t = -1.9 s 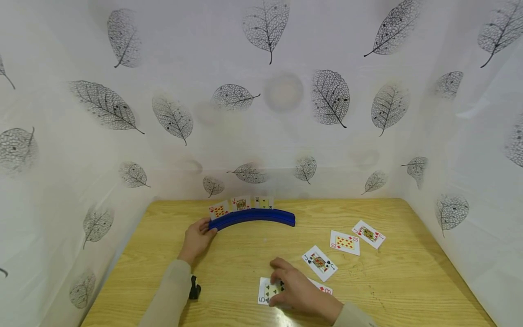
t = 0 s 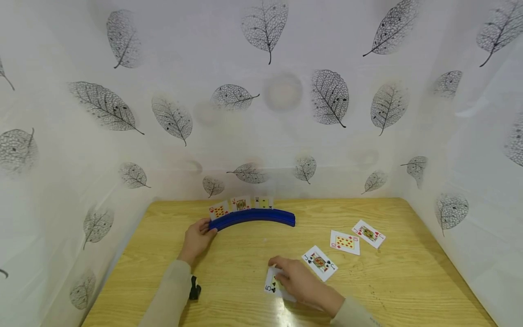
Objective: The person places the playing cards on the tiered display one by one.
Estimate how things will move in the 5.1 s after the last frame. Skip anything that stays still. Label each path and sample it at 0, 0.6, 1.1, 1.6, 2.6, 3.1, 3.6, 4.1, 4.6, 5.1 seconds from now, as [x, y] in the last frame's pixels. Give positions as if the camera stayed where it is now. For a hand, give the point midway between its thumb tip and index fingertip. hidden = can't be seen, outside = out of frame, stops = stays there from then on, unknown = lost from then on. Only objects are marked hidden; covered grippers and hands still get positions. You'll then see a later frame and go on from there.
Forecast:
black five playing card: [282, 283] [290, 247] [290, 226] [287, 214] [286, 202] stops
right hand: [271, 271] [285, 234] [291, 215] [291, 207] [291, 198] [290, 199] [290, 201] [289, 201] [289, 200] [296, 206]

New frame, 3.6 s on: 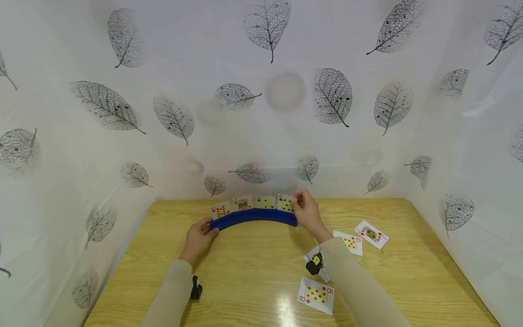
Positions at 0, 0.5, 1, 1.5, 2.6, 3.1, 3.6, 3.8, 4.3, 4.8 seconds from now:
right hand: [292, 201] [291, 201] [291, 200] [298, 206] [316, 251] [318, 256] stops

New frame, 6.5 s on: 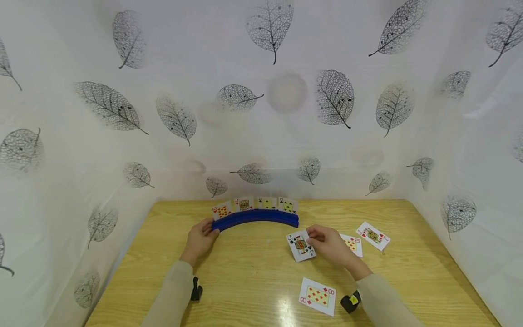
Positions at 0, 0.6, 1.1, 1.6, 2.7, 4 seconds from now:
black jack playing card: [301, 245] [280, 233] [263, 225] [251, 221] [228, 217] [225, 218]
right hand: [305, 238] [284, 227] [268, 220] [255, 216] [233, 212] [230, 215]

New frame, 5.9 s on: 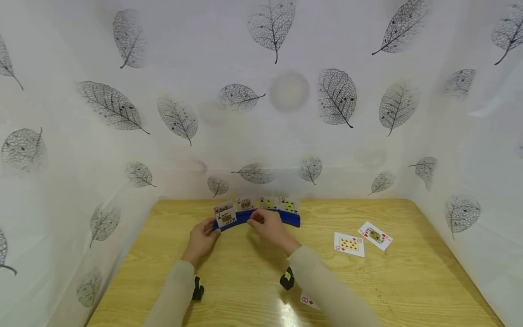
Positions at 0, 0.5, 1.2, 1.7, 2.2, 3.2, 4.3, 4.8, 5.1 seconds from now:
right hand: [248, 221] [277, 224] [315, 226] [338, 233] [345, 241] [346, 244] [341, 241] [341, 237] [343, 232]

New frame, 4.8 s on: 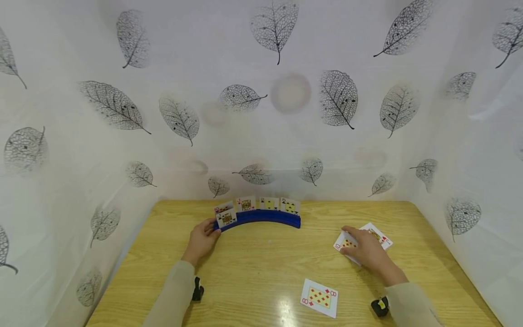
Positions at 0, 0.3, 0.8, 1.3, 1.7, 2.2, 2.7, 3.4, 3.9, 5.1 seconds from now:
red ten playing card: [350, 247] [347, 247] [326, 241] [304, 231] [290, 225] [272, 220] [261, 215] [251, 212] stops
right hand: [342, 239] [343, 234] [324, 230] [306, 224] [294, 220] [275, 214] [265, 210] [254, 207] stops

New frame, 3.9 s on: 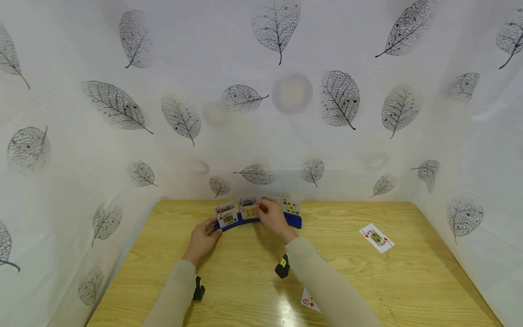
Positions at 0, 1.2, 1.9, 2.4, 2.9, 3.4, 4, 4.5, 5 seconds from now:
right hand: [253, 208] [252, 210] [255, 209] [263, 213] [280, 224] [296, 239] [305, 268] [307, 285] [308, 287]

